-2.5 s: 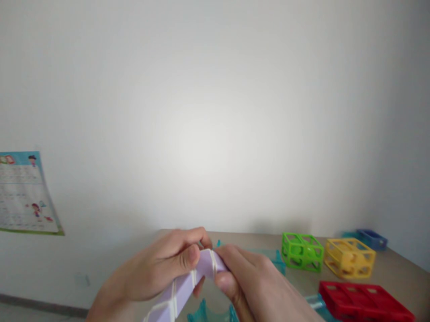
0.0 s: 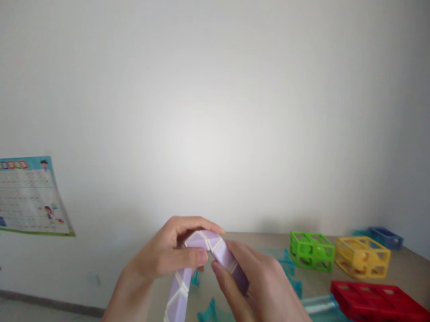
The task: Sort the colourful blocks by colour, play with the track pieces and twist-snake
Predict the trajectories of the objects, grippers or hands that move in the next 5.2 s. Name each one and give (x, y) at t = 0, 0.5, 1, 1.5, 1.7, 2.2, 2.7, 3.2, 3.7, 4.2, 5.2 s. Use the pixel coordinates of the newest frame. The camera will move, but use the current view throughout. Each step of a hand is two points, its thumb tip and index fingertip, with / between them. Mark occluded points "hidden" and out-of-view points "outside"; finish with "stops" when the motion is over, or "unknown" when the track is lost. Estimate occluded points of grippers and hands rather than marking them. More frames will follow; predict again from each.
purple and white twist-snake puzzle: (207, 241) (225, 237) (219, 236) (228, 241) (229, 253) (226, 266) (227, 239) (225, 225) (219, 227) (211, 230) (218, 221)
left hand: (210, 257)/(221, 234) (208, 277)/(221, 222) (233, 252)/(232, 235) (225, 241)/(233, 241) (225, 241)/(226, 262) (216, 249)/(214, 281) (220, 227)/(220, 253) (214, 219)/(218, 241) (215, 231)/(226, 217) (212, 238)/(220, 226) (216, 212)/(225, 216)
right hand: (217, 263)/(215, 266) (241, 252)/(236, 238) (236, 252)/(229, 251) (236, 253)/(230, 255) (236, 258)/(228, 260) (246, 265)/(242, 280) (239, 240)/(229, 239) (235, 230)/(231, 215) (224, 239)/(220, 245) (217, 249)/(224, 270) (224, 236)/(217, 251)

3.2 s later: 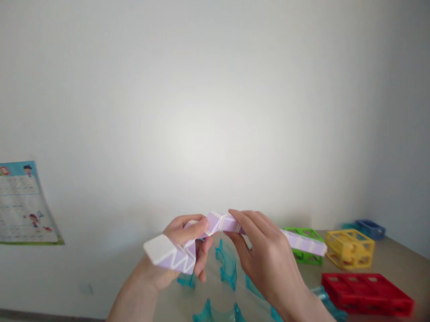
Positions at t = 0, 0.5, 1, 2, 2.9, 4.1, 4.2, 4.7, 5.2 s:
purple and white twist-snake puzzle: (222, 223) (215, 226) (209, 229) (214, 219) (214, 216) (208, 224) (207, 222) (207, 222) (204, 219)
left hand: (211, 218)/(216, 239) (212, 229)/(223, 216) (209, 236)/(217, 224) (213, 211)/(221, 214) (213, 212)/(221, 211) (208, 230)/(217, 217) (207, 227)/(215, 217) (205, 225)/(214, 217) (203, 213)/(212, 224)
right hand: (231, 228)/(227, 213) (221, 237)/(217, 243) (214, 247)/(221, 267) (221, 234)/(215, 249) (219, 228)/(218, 250) (214, 243)/(219, 272) (214, 242)/(219, 269) (218, 253)/(222, 266) (224, 249)/(224, 256)

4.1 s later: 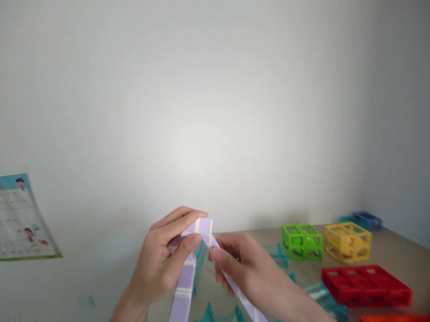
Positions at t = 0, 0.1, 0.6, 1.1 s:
left hand: (202, 235)/(211, 221) (201, 232)/(210, 221) (199, 230)/(208, 221) (197, 218)/(207, 228)
right hand: (210, 248)/(216, 277) (209, 247)/(216, 274) (214, 257)/(219, 271) (220, 253)/(222, 259)

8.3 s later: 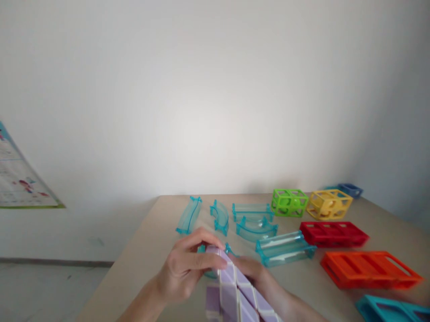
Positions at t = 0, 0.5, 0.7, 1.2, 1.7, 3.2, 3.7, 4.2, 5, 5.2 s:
purple and white twist-snake puzzle: (230, 284) (221, 264) (223, 261) (219, 274) (217, 287) (213, 278) (210, 275) (211, 274) (212, 269) (213, 265)
left hand: (211, 262)/(229, 266) (213, 251)/(224, 243) (213, 251)/(222, 240) (218, 249)/(224, 257) (215, 265)/(224, 276) (207, 254)/(218, 270) (206, 256)/(214, 271) (204, 253)/(215, 270) (217, 274)/(218, 271) (216, 269)/(223, 262)
right hand: (228, 255)/(225, 285) (228, 263)/(226, 276) (229, 259)/(229, 285) (216, 285)/(218, 289) (221, 300)/(227, 311) (224, 285)/(221, 285) (216, 278)/(212, 268) (224, 269)/(215, 247) (225, 261)/(214, 261) (228, 262)/(223, 267)

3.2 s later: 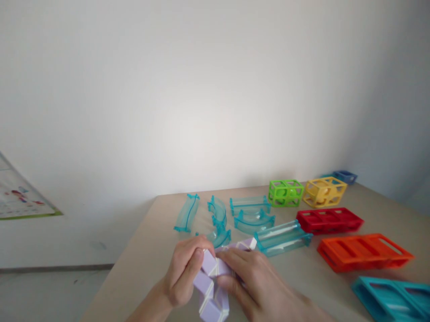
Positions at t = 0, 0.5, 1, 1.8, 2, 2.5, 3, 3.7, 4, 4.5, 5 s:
purple and white twist-snake puzzle: (210, 273) (207, 270) (209, 270) (210, 264) (210, 261) (216, 244) (219, 241) (218, 231) (221, 233) (221, 233) (220, 237)
left hand: (203, 251)/(215, 265) (201, 253)/(211, 266) (199, 250)/(212, 265) (214, 269)/(215, 266) (214, 264)/(220, 256) (210, 252)/(213, 237) (220, 254)/(224, 240) (215, 246)/(212, 233) (218, 250)/(220, 241) (216, 250)/(219, 241) (215, 255)/(220, 244)
right hand: (221, 279)/(219, 279) (214, 273)/(209, 264) (223, 263)/(212, 242) (223, 256)/(212, 256) (225, 257)/(220, 262) (226, 254)/(229, 267) (228, 251)/(228, 243) (235, 260)/(232, 232) (239, 257)/(232, 230) (239, 251)/(233, 230) (235, 250)/(228, 234)

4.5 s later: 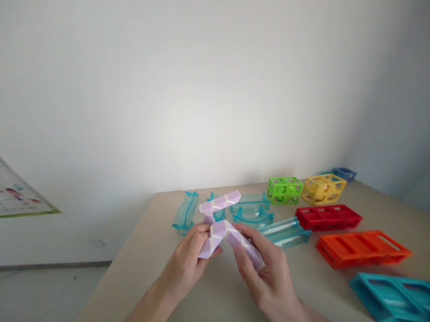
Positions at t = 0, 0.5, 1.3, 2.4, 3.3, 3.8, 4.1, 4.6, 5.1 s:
left hand: (215, 247)/(218, 239) (213, 253)/(218, 241) (216, 258)/(214, 232) (215, 249)/(218, 238) (209, 250)/(216, 239) (213, 261)/(209, 245) (209, 245)/(210, 228) (208, 241)/(205, 228) (209, 240)/(205, 229)
right hand: (238, 248)/(232, 228) (234, 247)/(227, 232) (229, 254)/(222, 238) (226, 245)/(219, 254) (225, 247)/(214, 262) (224, 252)/(213, 244) (220, 261)/(214, 243) (226, 244)/(216, 270) (225, 242)/(224, 263)

